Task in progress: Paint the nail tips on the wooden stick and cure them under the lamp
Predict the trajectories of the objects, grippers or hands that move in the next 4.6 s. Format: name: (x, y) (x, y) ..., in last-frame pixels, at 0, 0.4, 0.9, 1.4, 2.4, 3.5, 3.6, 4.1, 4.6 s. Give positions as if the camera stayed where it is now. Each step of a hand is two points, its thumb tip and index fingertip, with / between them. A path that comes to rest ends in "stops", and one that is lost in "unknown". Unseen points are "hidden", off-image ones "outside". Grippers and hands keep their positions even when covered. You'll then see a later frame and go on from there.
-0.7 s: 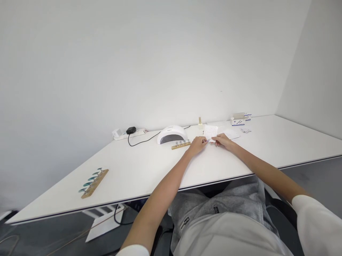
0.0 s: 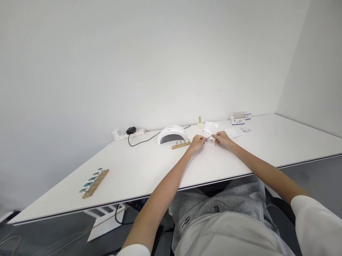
purple-tipped tweezers: (206, 139) (205, 139) (204, 138) (203, 137) (205, 135) (159, 128) (161, 129) stops
left hand: (206, 138)/(207, 143) (206, 138)/(206, 142) (206, 137)/(206, 141) (206, 136)/(207, 139) (209, 136)/(208, 137) (160, 126)/(161, 128) (162, 127)/(163, 129) stops
right hand: (210, 135)/(216, 139) (209, 135)/(215, 139) (210, 136)/(214, 140) (212, 136)/(216, 137) (217, 138)/(219, 133) (206, 133)/(208, 131) (205, 133)/(207, 131) (204, 132)/(204, 131) (204, 127)/(203, 127)

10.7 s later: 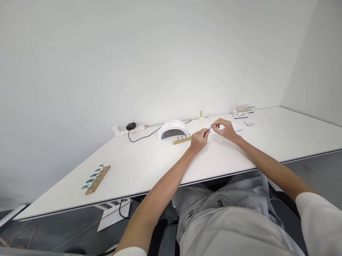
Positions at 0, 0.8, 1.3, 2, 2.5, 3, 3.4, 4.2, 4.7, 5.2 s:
purple-tipped tweezers: (207, 132) (207, 132) (207, 132) (207, 132) (207, 132) (207, 132) (207, 132) (207, 133) (207, 133) (192, 131)
left hand: (208, 131)/(208, 132) (209, 131)/(209, 132) (209, 132)/(209, 132) (208, 131)/(209, 132) (208, 132)/(208, 132) (209, 132)/(209, 133) (209, 132)/(208, 133) (209, 131)/(209, 134) (208, 131)/(207, 135) (195, 121)/(195, 128)

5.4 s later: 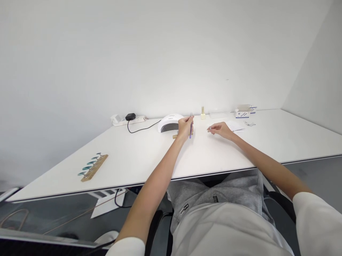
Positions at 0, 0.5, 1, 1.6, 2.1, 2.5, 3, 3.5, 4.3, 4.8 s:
purple-tipped tweezers: (191, 127) (193, 120) (195, 120) (199, 122) (199, 122) (199, 122) (199, 123) (199, 123) (201, 123) (198, 123)
nail tip on small metal stand: (208, 130) (208, 131) (206, 135) stops
left hand: (194, 116)/(194, 120) (195, 113)/(192, 117) (200, 115)/(196, 120) (204, 117)/(199, 122) (204, 117)/(200, 122) (204, 118)/(200, 122) (205, 118)/(200, 122) (204, 117)/(200, 122) (207, 119)/(202, 124) (203, 117)/(199, 122)
right hand: (209, 131)/(209, 131) (208, 132)/(207, 132) (207, 136)/(207, 136) (206, 138)/(206, 138) stops

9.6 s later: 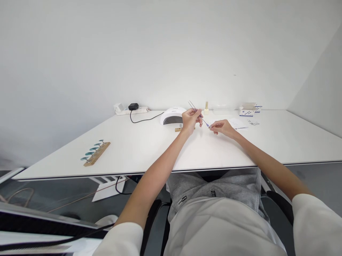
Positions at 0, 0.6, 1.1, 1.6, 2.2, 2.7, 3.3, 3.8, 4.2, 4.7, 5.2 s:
nail sticker sheet: hidden hidden hidden hidden hidden hidden (219, 126) (217, 127) (218, 127) (229, 124) (228, 125)
nail tip on small metal stand: (211, 129) (210, 130) (209, 131) (209, 133) (209, 141) stops
right hand: (210, 129)/(210, 130) (210, 131)/(210, 130) (210, 133)/(209, 132) (210, 135)/(208, 134) (211, 145)/(208, 144) (210, 145)/(209, 143) (226, 127)/(218, 121) (220, 129)/(214, 124) (219, 127)/(215, 125) (231, 119)/(227, 118) (220, 123)/(221, 122)

